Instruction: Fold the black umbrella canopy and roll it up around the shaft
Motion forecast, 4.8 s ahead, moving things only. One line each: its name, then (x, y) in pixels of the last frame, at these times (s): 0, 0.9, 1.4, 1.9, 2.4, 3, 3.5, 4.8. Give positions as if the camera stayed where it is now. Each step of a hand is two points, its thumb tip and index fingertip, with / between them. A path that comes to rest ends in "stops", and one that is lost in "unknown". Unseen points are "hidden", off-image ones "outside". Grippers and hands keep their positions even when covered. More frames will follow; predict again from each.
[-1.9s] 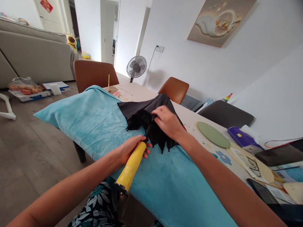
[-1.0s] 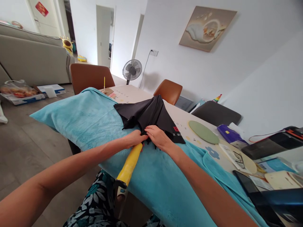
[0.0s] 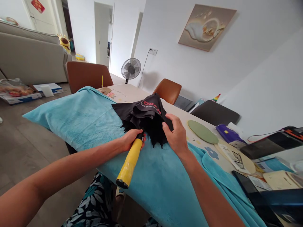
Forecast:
black umbrella with yellow handle: (143, 128) (142, 126) (142, 127) (142, 126) (142, 126) (140, 127) (139, 126) (138, 124)
left hand: (144, 131)/(146, 135) (142, 133)/(145, 135) (144, 132)/(145, 135) (143, 129)/(143, 135) (144, 131)/(143, 136) (144, 131)/(143, 139) (143, 131)/(143, 137) (140, 126)/(141, 131)
right hand: (165, 123)/(164, 115) (146, 126)/(140, 125) (146, 129)/(141, 129) (163, 120)/(162, 121) (187, 128)/(185, 128) (143, 105)/(140, 103) (143, 89)/(141, 90) (138, 117)/(138, 121)

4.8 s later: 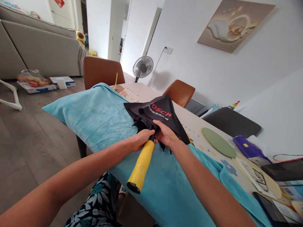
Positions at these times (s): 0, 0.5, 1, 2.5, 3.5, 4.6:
black umbrella with yellow handle: (153, 129) (153, 128) (150, 125) (154, 129) (169, 120) (166, 127)
left hand: (155, 131)/(156, 137) (158, 133)/(158, 137) (151, 125)/(153, 129) (155, 130)/(156, 135) (168, 118)/(172, 119) (167, 129)/(170, 132)
right hand: (153, 121)/(153, 125) (150, 127)/(151, 130) (155, 132)/(153, 133) (156, 130)/(149, 128) (199, 122)/(198, 118) (178, 128)/(182, 118)

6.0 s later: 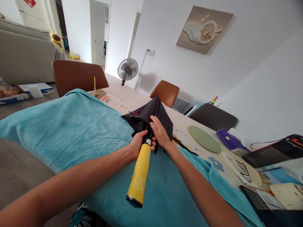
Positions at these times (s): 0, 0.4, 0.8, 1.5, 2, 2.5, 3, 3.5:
right hand: (153, 122)/(150, 116) (151, 126)/(147, 121) (145, 127)/(141, 130) (187, 109)/(182, 104) (163, 125)/(163, 120) (161, 130)/(158, 128) (155, 135)/(151, 133) (155, 133)/(148, 131)

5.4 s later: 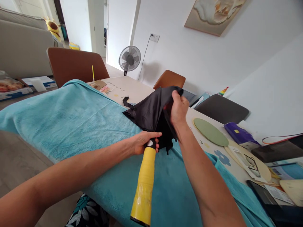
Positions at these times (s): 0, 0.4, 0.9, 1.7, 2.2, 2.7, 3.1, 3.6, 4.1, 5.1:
black umbrella with yellow handle: (152, 131) (151, 130) (152, 130) (144, 121) (147, 123) (150, 127) (149, 128) (151, 130) (150, 131) (155, 133)
left hand: (162, 134)/(158, 137) (160, 129)/(159, 135) (162, 131)/(162, 136) (150, 119)/(146, 121) (150, 122)/(149, 123) (155, 129)/(152, 130) (154, 129)/(153, 130) (156, 131)/(157, 133) (160, 132)/(159, 135) (167, 138)/(164, 140)
right hand: (172, 91)/(164, 95) (148, 87)/(149, 96) (145, 96)/(147, 101) (170, 99)/(170, 99) (172, 118)/(168, 122) (184, 116)/(184, 116) (160, 136)/(158, 131) (162, 120)/(161, 120) (158, 122)/(160, 130) (155, 119)/(153, 126)

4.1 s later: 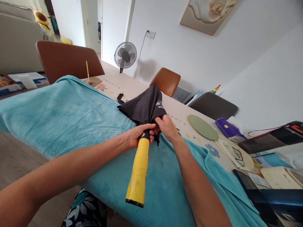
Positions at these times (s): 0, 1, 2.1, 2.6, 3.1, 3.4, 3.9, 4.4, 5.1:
black umbrella with yellow handle: (146, 126) (150, 128) (148, 128) (147, 127) (150, 128) (151, 129) (152, 129) (151, 130) (146, 130)
left hand: (155, 127)/(154, 129) (161, 132)/(159, 134) (156, 134)/(151, 133) (155, 131)/(152, 132) (156, 133)/(152, 133) (158, 129)/(156, 135) (160, 129)/(159, 136) (161, 137)/(156, 139) (155, 140)/(153, 140)
right hand: (153, 118)/(155, 125) (151, 115)/(149, 122) (179, 108)/(177, 109) (165, 129)/(164, 116) (196, 111)/(192, 110) (187, 108)/(183, 103) (181, 109)/(171, 106) (196, 109)/(198, 104) (142, 83)/(140, 90)

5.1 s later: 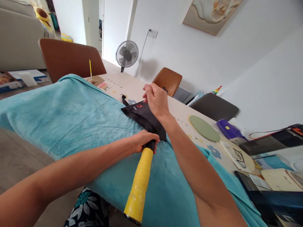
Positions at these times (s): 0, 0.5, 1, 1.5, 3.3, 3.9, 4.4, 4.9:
black umbrella with yellow handle: (150, 131) (146, 124) (148, 126) (151, 131) (150, 131) (150, 128) (142, 120) (146, 119)
left hand: (160, 141)/(157, 141) (155, 122)/(153, 123) (158, 126)/(157, 128) (162, 137)/(160, 137) (158, 138)/(157, 137) (159, 131)/(154, 130) (153, 118)/(145, 119) (153, 118)/(145, 119)
right hand: (148, 84)/(146, 91) (175, 113)/(170, 123) (157, 110)/(149, 120) (151, 117)/(151, 120) unknown

